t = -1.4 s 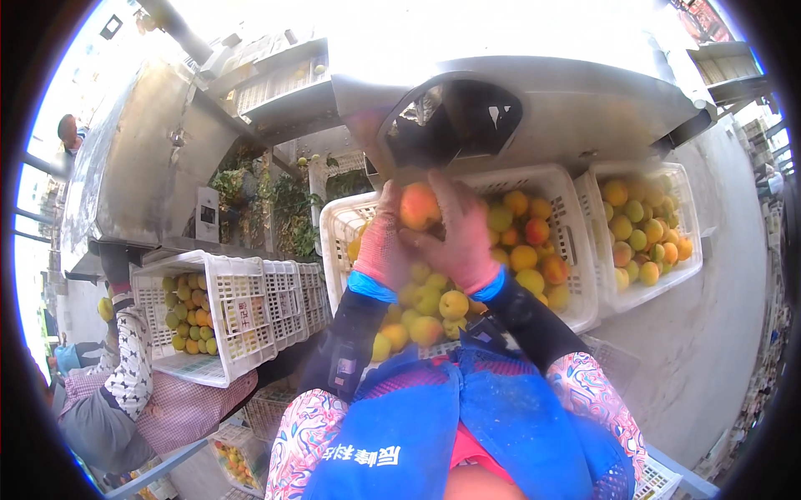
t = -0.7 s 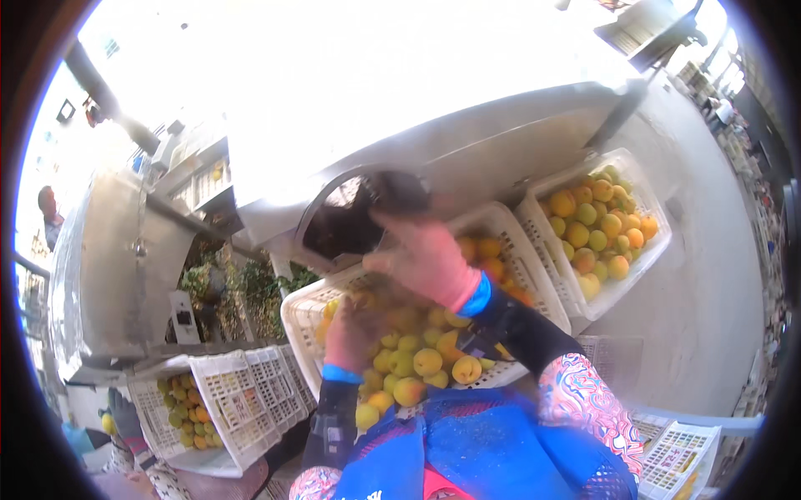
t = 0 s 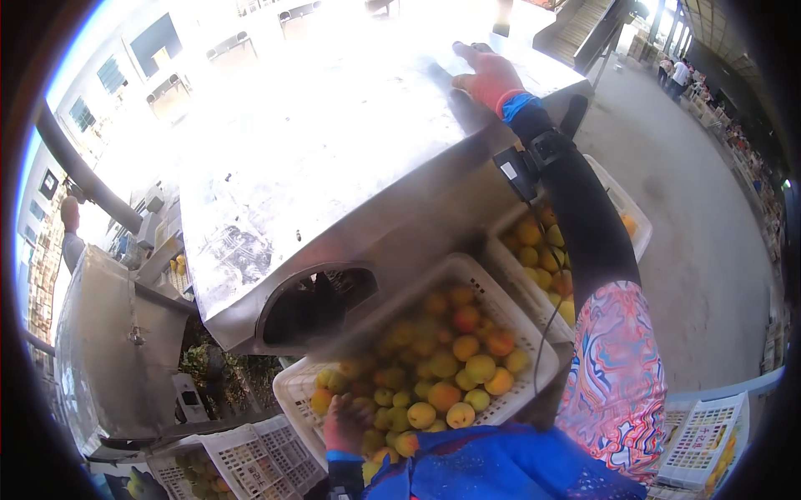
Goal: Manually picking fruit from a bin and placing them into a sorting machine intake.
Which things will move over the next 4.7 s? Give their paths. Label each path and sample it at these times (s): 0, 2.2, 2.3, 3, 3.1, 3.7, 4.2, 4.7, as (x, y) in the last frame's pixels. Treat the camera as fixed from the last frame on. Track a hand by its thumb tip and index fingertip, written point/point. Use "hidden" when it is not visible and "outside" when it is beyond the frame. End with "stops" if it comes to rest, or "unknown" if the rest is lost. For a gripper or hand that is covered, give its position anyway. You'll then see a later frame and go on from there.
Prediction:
pale yellow peach: hidden (364, 409) (366, 411) (311, 398) (318, 396) (319, 382) (331, 364) hidden
green peach: hidden (383, 435) (386, 437) (344, 417) (350, 418) (351, 422) (355, 403) (336, 369)
golden yellow peach: (461, 415) (427, 420) (421, 417) (344, 366) (333, 348) hidden hidden hidden
left hand: (333, 396)/(350, 395) (337, 412)/(379, 402) (337, 413)/(379, 402) (283, 416)/(328, 381) (287, 415)/(333, 382) (291, 388)/(338, 368) (314, 367)/(343, 351) (313, 371)/(329, 351)
right hand: (458, 77)/(458, 44) (443, 419)/(424, 403) (434, 416)/(419, 398) (354, 381)/(353, 327) (342, 361)/(344, 310) (324, 401)/(316, 357) (331, 388)/(330, 331) (312, 300)/(319, 275)

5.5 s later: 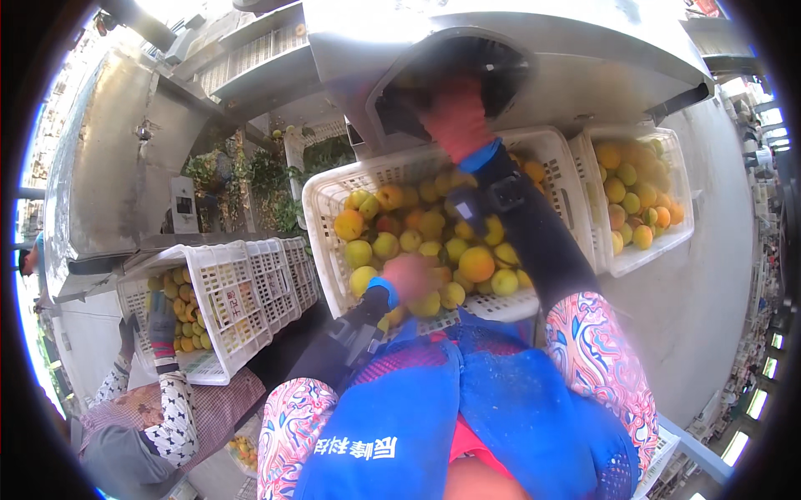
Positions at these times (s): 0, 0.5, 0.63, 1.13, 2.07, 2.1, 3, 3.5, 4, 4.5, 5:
yellow peach with red blush: hidden (423, 285) (400, 243) (372, 209) (395, 201) (396, 200) hidden hidden hidden hidden hidden
large yellow-orange peach: (476, 264) (476, 264) (476, 264) hidden hidden hidden hidden (467, 230) (424, 194) hidden hidden
left hand: (435, 279)/(436, 263) (433, 291)/(432, 272) (401, 244)/(415, 233) (329, 215)/(382, 178) (356, 195)/(401, 178) (357, 190)/(401, 175) (426, 267)/(432, 239) (430, 233)/(431, 218) (400, 191)/(417, 175) (416, 264)/(427, 240) (428, 251)/(427, 230)
right hand: (408, 100)/(418, 74) (427, 237)/(429, 220) (427, 229)/(425, 211) (407, 217)/(433, 151) (403, 234)/(401, 168) (400, 236)/(406, 167) (463, 268)/(447, 238) (480, 227)/(459, 217) (411, 221)/(449, 150) (408, 116)/(430, 86) (453, 253)/(443, 233)

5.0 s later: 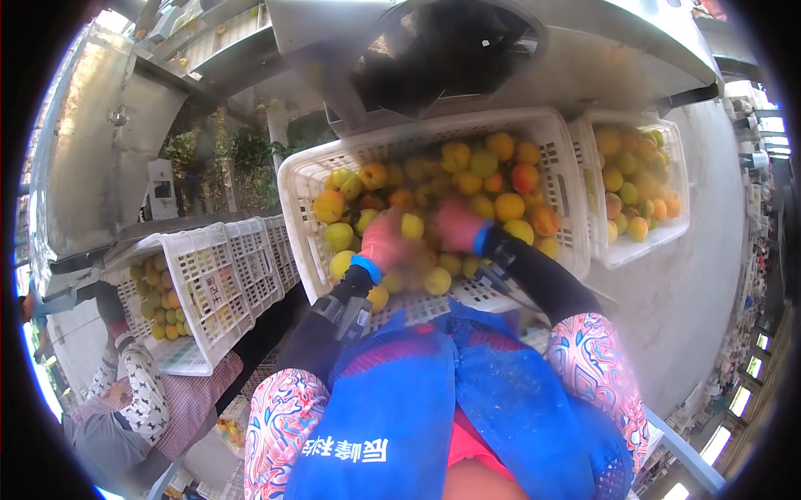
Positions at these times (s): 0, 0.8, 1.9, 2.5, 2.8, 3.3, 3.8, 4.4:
yellow peach: (409, 226) (361, 192) (406, 146) hidden hidden hidden hidden hidden
yellow-orange peach: (373, 176) (373, 176) (373, 176) (373, 176) (389, 162) (436, 126) hidden hidden
orange peach: (329, 205) hidden hidden hidden hidden hidden hidden (370, 241)
left hand: (415, 234)/(413, 212) (346, 220)/(364, 162) (348, 173)/(372, 145) (359, 204)/(346, 181) (345, 191)/(341, 177) (366, 186)/(344, 172) (374, 206)/(370, 199) (375, 202)/(391, 188)
right hand: (441, 236)/(430, 214) (403, 151)/(423, 85) (399, 174)/(419, 113) (392, 173)/(392, 156) (362, 192)/(370, 169) (404, 152)/(450, 101) (416, 87)/(431, 62) (397, 208)/(404, 149)

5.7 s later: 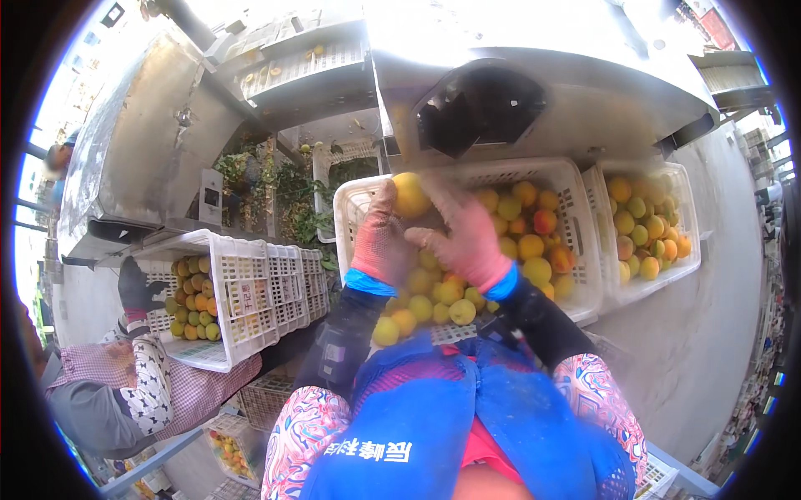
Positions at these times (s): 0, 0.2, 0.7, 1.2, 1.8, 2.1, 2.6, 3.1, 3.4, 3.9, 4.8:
orange peach: (409, 195) (433, 199) hidden hidden hidden hidden hidden hidden hidden hidden hidden
small green peach: hidden hidden hidden hidden (445, 207) (462, 181) hidden hidden hidden hidden hidden
yellow peach: hidden hidden hidden hidden (404, 207) (409, 195) (415, 190) (455, 146) hidden hidden hidden
yellow-green peach: hidden hidden hidden hidden (416, 254) (424, 248) (409, 243) (412, 231) (404, 217) (449, 165) hidden
left hand: (392, 187)/(417, 181) (405, 198)/(424, 188) (417, 243)/(411, 231) (408, 264)/(403, 252) (390, 219)/(419, 208) (387, 210)/(424, 196) (380, 167)/(430, 183) (379, 175)/(429, 198) (378, 165)/(424, 186) (427, 219)/(420, 212) (308, 215)/(343, 210)
right hand: (415, 223)/(431, 172) (415, 225)/(443, 177) (442, 116)/(459, 96) (430, 258)/(422, 239) (449, 234)/(455, 190) (449, 202)/(474, 154) (432, 184)/(441, 126) (439, 162)/(469, 119) (429, 167)/(451, 121) (438, 184)/(464, 139) (377, 257)/(375, 223)

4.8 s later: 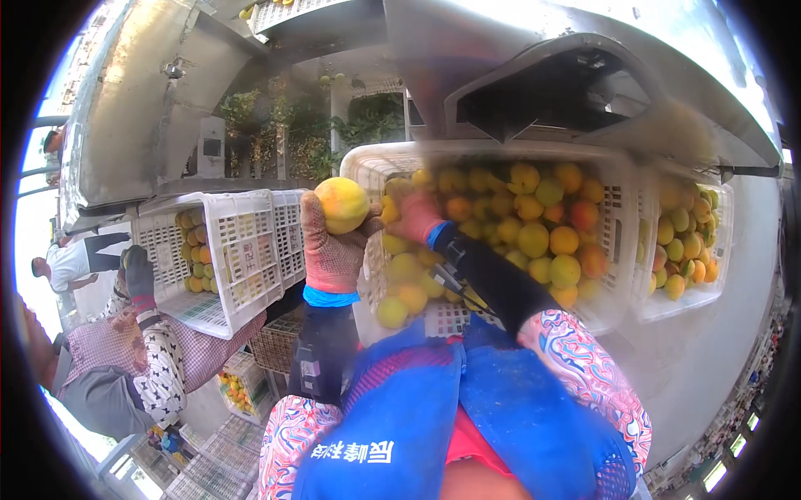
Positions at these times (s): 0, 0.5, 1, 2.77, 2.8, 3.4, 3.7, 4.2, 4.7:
large yellow peach with orange blush: (340, 205) (392, 224) (413, 194) hidden hidden hidden hidden hidden hidden
golden yellow peach: hidden (443, 224) (509, 137) hidden hidden hidden hidden hidden hidden
large yellow-orange peach: hidden hidden hidden hidden hidden (438, 225) (398, 217) (426, 210) (455, 187)
orange peach: hidden hidden hidden hidden hidden hidden (457, 222) (497, 134) hidden
left hand: (302, 200)/(348, 187) (333, 209)/(425, 185) (378, 183)/(407, 161) (432, 259)/(428, 247) (434, 259)/(430, 248) (408, 220)/(448, 207) (349, 199)/(431, 183) (389, 218)/(430, 174) (428, 201)/(440, 150)
right hand: (391, 222)/(391, 183) (443, 264)/(438, 185) (483, 162)/(540, 119) (448, 209)/(453, 193) (451, 205)/(456, 192) (455, 233)/(467, 179) (440, 253)/(473, 176) (469, 145)/(519, 106) (437, 218)/(473, 143)

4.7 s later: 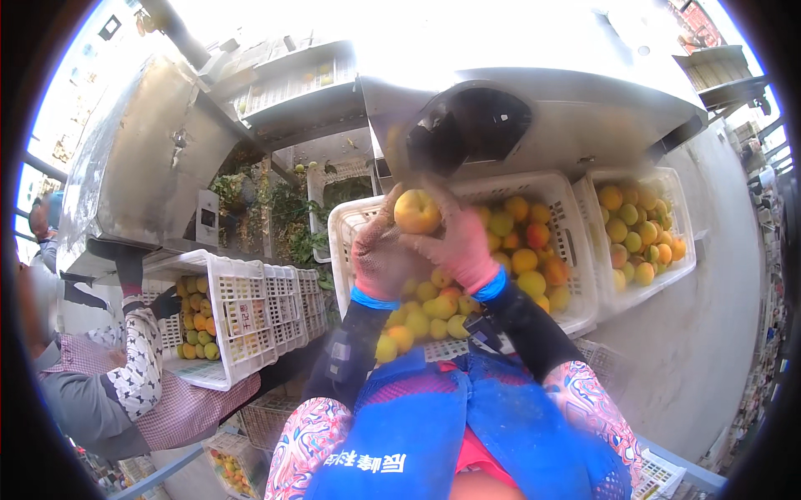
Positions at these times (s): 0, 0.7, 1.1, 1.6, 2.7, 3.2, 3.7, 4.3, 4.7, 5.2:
yellow peach with red blush: hidden hidden hidden (393, 226) (430, 194) hidden hidden hidden hidden hidden
large creased yellow peach: hidden hidden hidden hidden hidden hidden (388, 246) (380, 229) (389, 226) (411, 210)
small yellow peach: hidden hidden hidden hidden hidden hidden hidden (420, 241) (437, 171) hidden
left hand: (399, 223)/(404, 190) (404, 260)/(388, 253) (406, 258)/(392, 250) (378, 236)/(400, 208) (395, 210)/(400, 189) (387, 243)/(384, 237) (386, 244)/(375, 241) (343, 221)/(388, 205) (354, 219)/(393, 204) (382, 181)/(414, 191)
right hand: (407, 235)/(424, 174) (423, 224)/(417, 211) (417, 245)/(417, 232) (429, 238)/(444, 185) (415, 212)/(442, 164) (423, 212)/(417, 198) (406, 284)/(405, 265) (410, 267)/(430, 209) (420, 183)/(450, 151) (402, 234)/(422, 182)

